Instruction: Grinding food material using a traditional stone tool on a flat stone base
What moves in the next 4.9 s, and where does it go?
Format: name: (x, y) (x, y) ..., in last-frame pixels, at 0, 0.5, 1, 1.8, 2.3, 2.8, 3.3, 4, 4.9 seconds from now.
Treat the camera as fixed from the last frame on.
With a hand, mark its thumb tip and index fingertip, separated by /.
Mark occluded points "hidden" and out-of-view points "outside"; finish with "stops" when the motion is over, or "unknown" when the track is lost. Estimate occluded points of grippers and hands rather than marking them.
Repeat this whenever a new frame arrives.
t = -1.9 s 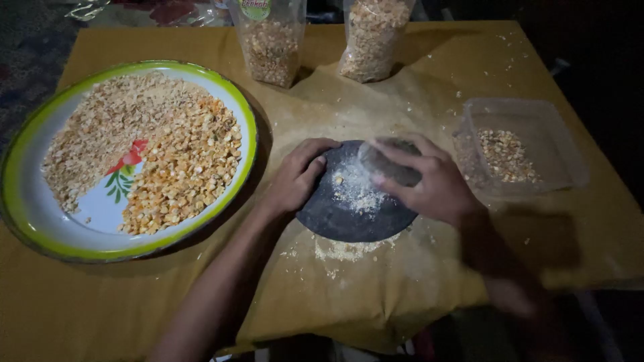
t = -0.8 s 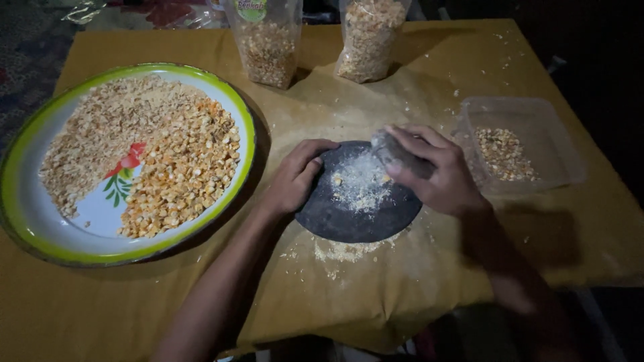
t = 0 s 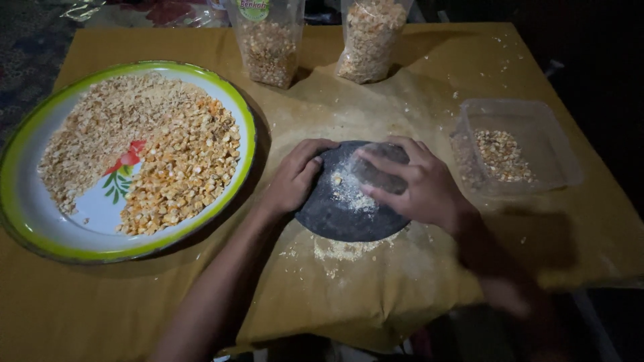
gray oval pounding stone: (381, 168) (379, 164) (384, 173) (393, 159) (343, 160) (351, 153) (340, 163) stops
left hand: (317, 158)/(336, 144) (317, 159)/(336, 144) (317, 158)/(336, 144) (316, 154)/(336, 143) (307, 153)/(323, 142) (308, 152)/(327, 142) (307, 154)/(324, 146) stops
right hand: (366, 191)/(362, 154) (363, 183)/(361, 150) (369, 197)/(364, 165) (379, 174)/(376, 139) (330, 182)/(326, 142) (334, 166)/(335, 126) (325, 185)/(320, 144) stops

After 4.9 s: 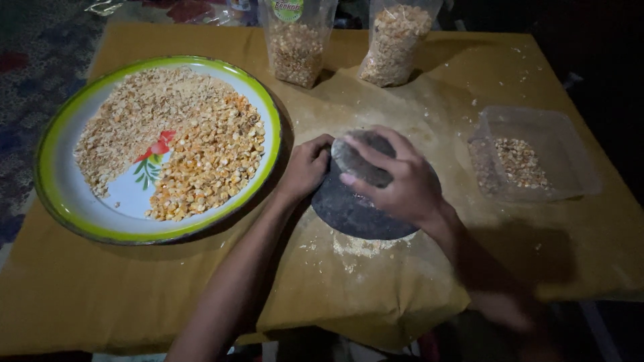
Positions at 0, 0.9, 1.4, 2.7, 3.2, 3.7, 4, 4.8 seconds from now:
gray oval pounding stone: (363, 158) (352, 168) (361, 161) (358, 171) (351, 164) (355, 170) (397, 142) (431, 130)
left hand: (326, 151)/(343, 146) (330, 151)/(349, 143) (327, 151)/(343, 147) (327, 150)/(346, 144) (329, 151)/(346, 147) (326, 151)/(346, 144) (323, 153)/(345, 145) (358, 169)/(363, 160)
right hand: (347, 181)/(347, 142) (335, 192)/(331, 157) (345, 184)/(343, 144) (344, 192)/(339, 159) (338, 184)/(334, 151) (340, 192)/(335, 157) (386, 153)/(389, 120) (412, 132)/(417, 117)

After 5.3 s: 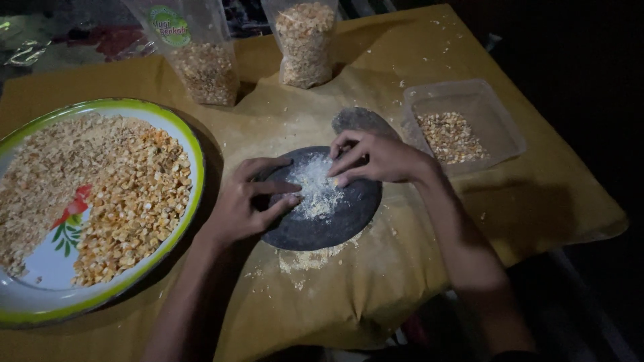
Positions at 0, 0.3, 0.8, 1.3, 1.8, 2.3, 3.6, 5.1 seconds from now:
left hand: (296, 200)/(300, 190) (300, 202)/(299, 193) (253, 203)/(253, 197) (146, 214)/(141, 208) (152, 203)/(154, 192) (364, 158)/(371, 153) (441, 140)/(428, 126) (437, 124)/(428, 123)
right hand: (337, 185)/(328, 174) (336, 188)/(332, 181) (281, 205)/(279, 205) (156, 211)/(151, 203) (229, 173)/(231, 164) (433, 85)/(429, 102) (454, 139)/(448, 135) (454, 119)/(451, 114)

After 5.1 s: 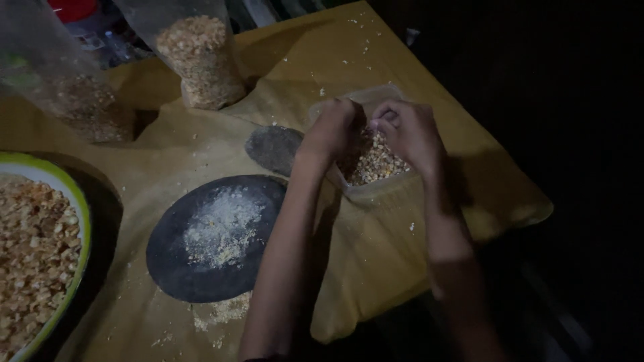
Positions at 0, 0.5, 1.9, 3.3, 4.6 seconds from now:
gray oval pounding stone: (279, 150) (279, 150) (279, 150) (277, 147) (229, 217)
left hand: (361, 131)/(352, 131) (334, 108)/(340, 102) (226, 234)/(225, 225) (183, 214)/(194, 192) (185, 212)/(199, 192)
right hand: (375, 125)/(371, 120) (377, 120)/(372, 114) (244, 221)/(241, 218) (268, 171)/(251, 133) (225, 251)/(199, 213)

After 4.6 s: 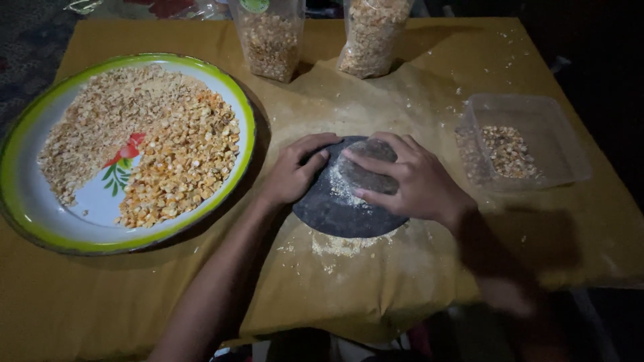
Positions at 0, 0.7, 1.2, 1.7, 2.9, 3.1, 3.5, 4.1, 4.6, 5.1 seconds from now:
gray oval pounding stone: (369, 167) (376, 160) (372, 163) (373, 165) (380, 149) (346, 164) (357, 147) (350, 154) stops
left hand: (325, 153)/(340, 140) (324, 152)/(340, 139) (325, 151)/(340, 140) (326, 152)/(340, 139) (318, 145)/(336, 135) (312, 143)/(331, 133) (308, 146)/(330, 134) (308, 148)/(329, 136) stops
right hand: (358, 194)/(348, 155) (363, 182)/(360, 143) (359, 183)/(354, 145) (362, 192)/(356, 153) (364, 162)/(366, 122) (335, 189)/(327, 149) (340, 165)/(339, 126) (337, 175)/(333, 138) (337, 173)/(331, 131) (329, 175)/(327, 135)

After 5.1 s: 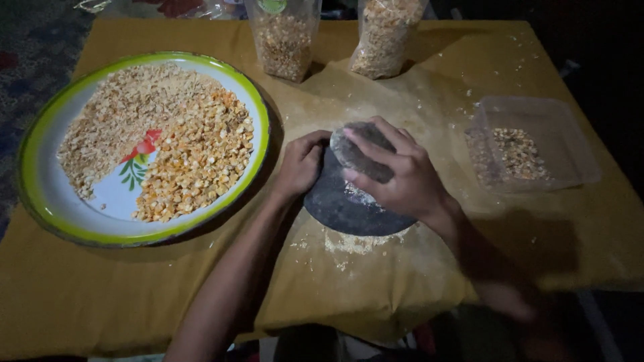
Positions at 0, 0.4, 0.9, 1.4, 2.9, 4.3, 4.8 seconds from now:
gray oval pounding stone: (363, 152) (359, 156) (358, 162) (361, 158) (357, 161) (353, 166) (350, 163)
right hand: (344, 173)/(343, 132) (343, 171)/(337, 140) (342, 180)/(337, 147) (344, 175)/(339, 144) (347, 180)/(342, 147) (338, 188)/(335, 157) (336, 188)/(331, 156)

